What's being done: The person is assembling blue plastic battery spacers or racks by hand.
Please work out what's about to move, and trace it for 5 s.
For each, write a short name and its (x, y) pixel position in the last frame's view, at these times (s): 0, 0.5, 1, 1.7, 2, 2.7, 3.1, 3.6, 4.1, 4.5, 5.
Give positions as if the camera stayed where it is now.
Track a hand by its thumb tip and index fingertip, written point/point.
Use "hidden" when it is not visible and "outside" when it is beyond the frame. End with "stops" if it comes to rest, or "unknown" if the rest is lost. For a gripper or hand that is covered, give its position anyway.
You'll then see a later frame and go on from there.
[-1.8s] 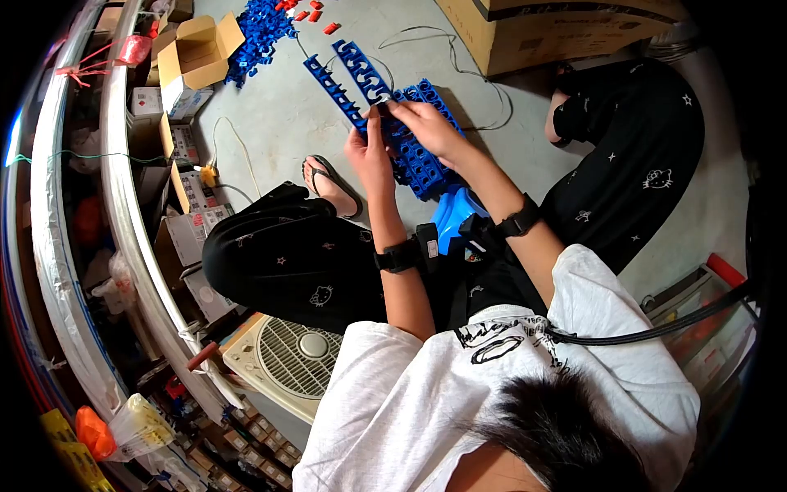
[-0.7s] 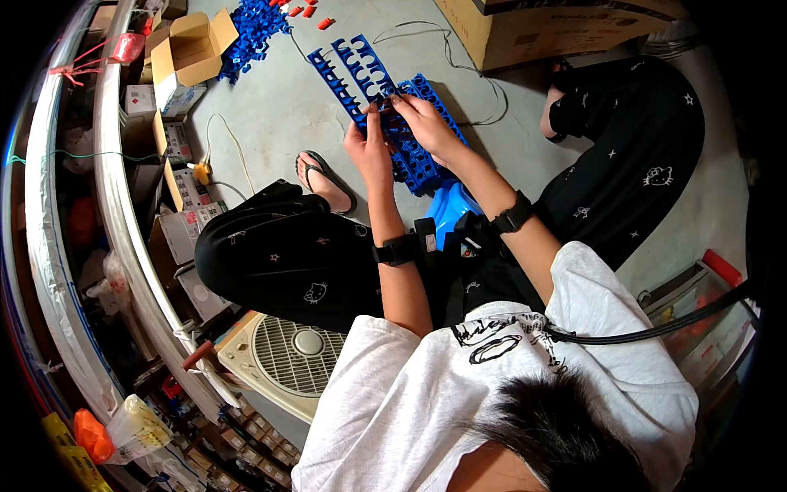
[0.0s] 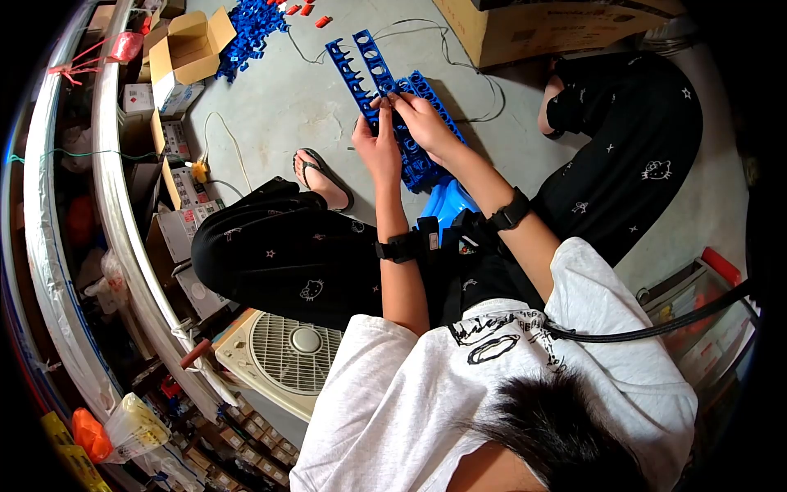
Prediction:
blue plastic spacer strip: (353, 85) (350, 87) (350, 89) (357, 88) (391, 84) (370, 122) (385, 123) (396, 118) (406, 123) stops
blue plastic spacer strip: (379, 71) (379, 69) (380, 61) (381, 65) (406, 77) (414, 115) (413, 115) (418, 106) (442, 109) (442, 107) (446, 102)
thin black tie strap: (445, 49) (445, 49) (445, 49) (445, 49) (445, 49) (445, 49) (445, 49) (445, 49) (445, 49) (354, 135) (361, 136)
left hand: (383, 101)/(388, 97) (382, 101)/(383, 96) (383, 102)/(381, 93) (386, 103)/(383, 93) (409, 109)/(409, 102) (377, 117)/(376, 126) (390, 124)/(389, 130) (392, 114)/(398, 117) (373, 133)/(370, 136) (360, 140)/(350, 152) (355, 138)/(369, 147)
right hand: (391, 92)/(374, 103) (393, 91)/(381, 98) (395, 79)/(385, 78) (387, 86)/(385, 91) (399, 87)/(403, 88) (417, 107)/(430, 98) (414, 110)/(425, 102) (393, 101)/(392, 113) (432, 90)/(441, 93) (424, 101)/(429, 98) (423, 102)/(435, 101)

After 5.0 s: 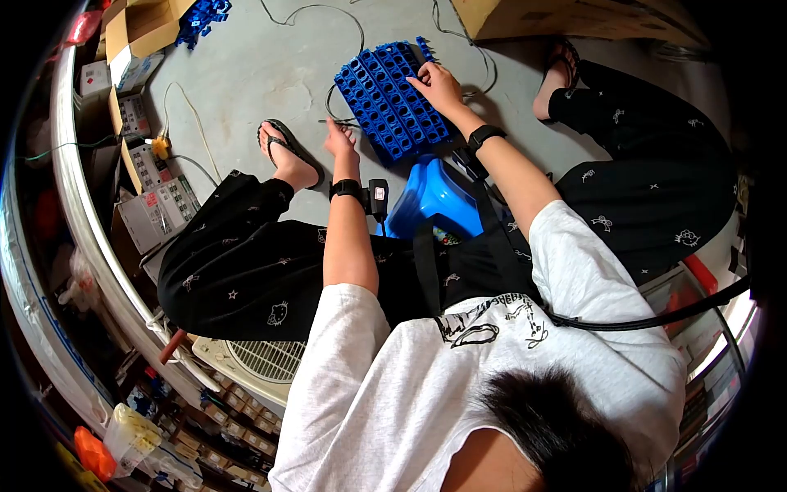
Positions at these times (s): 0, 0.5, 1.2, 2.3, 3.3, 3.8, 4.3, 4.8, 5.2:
thin black tie strap: (334, 121) (333, 120) (335, 120) (338, 119) (339, 109) (437, 91) stops
left hand: (328, 111)/(342, 120) (326, 112)/(335, 116) (328, 114)/(338, 120) (331, 112)/(340, 118) (432, 105)/(431, 87) (431, 106)/(427, 89) (447, 120)/(441, 100) (446, 118)/(438, 105) (447, 118)/(449, 101)
right hand: (410, 75)/(424, 74) (434, 80)/(447, 73) (425, 81)/(438, 75) (430, 83)/(440, 76) (429, 89)/(434, 81) stops

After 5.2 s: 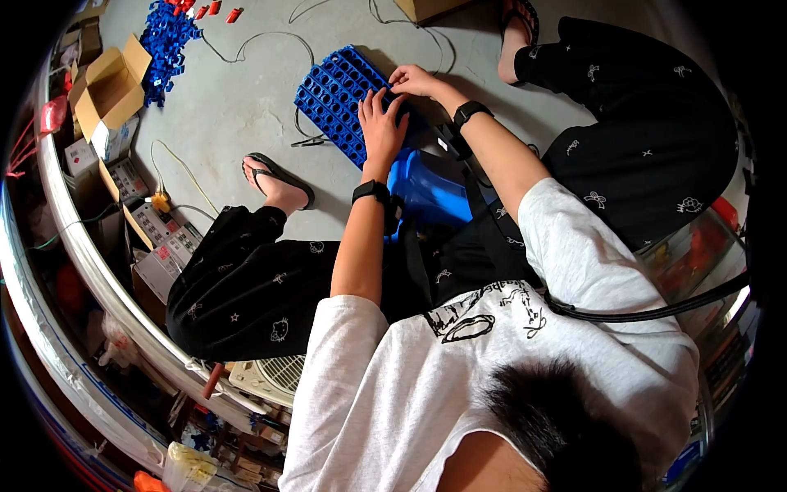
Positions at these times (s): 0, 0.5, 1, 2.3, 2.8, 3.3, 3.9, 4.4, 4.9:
thin black tie strap: (393, 86) (427, 80) (349, 47) (298, 86) (298, 126) (274, 148) (253, 102) (265, 76) (268, 82)
left hand: (407, 111)/(404, 93) (407, 109)/(404, 95) (407, 110)/(402, 94) (308, 110)/(308, 100) (263, 153)/(269, 142) (262, 166)/(258, 173) (229, 122)/(219, 119) (250, 76)/(249, 72) (261, 93)/(250, 80)
right hand: (388, 85)/(388, 79) (431, 53)/(446, 55) (342, 46)/(352, 63) (289, 105)/(303, 108) (282, 90)/(302, 96) (282, 96)/(301, 101) (278, 106)/(290, 115) (286, 69)/(273, 80) (284, 74)/(282, 88)

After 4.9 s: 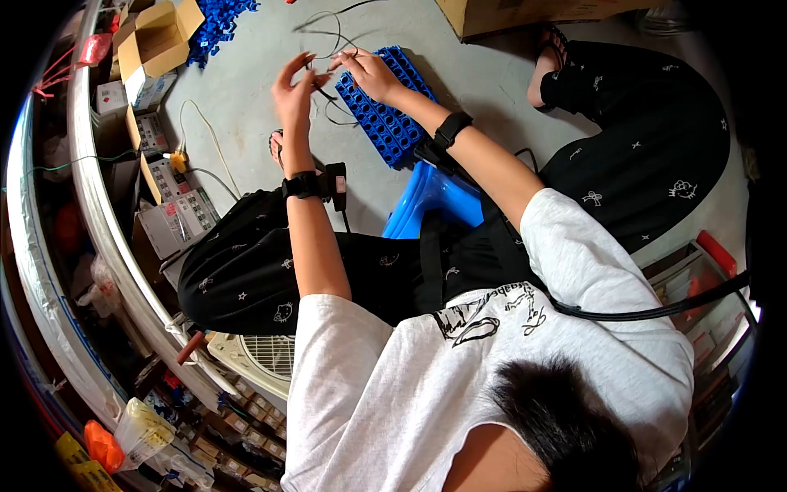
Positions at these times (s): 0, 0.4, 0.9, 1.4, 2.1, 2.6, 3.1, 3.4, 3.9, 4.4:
thin black tie strap: (323, 57) (316, 58) (334, 65) (339, 63) (358, 63) (354, 71) stops
left hand: (316, 63)/(307, 51) (349, 67)/(342, 54) (343, 58)/(358, 64) (344, 56)/(356, 59) (343, 54)/(357, 61) (344, 59)/(354, 66) (340, 61)/(350, 68) (337, 62)/(348, 68) stops
right hand: (341, 51)/(334, 65) (331, 61)/(322, 49) (349, 53)/(357, 48) (355, 65)/(350, 53) (401, 26)/(404, 21) (379, 57)/(378, 47) (422, 77)/(429, 72) stops

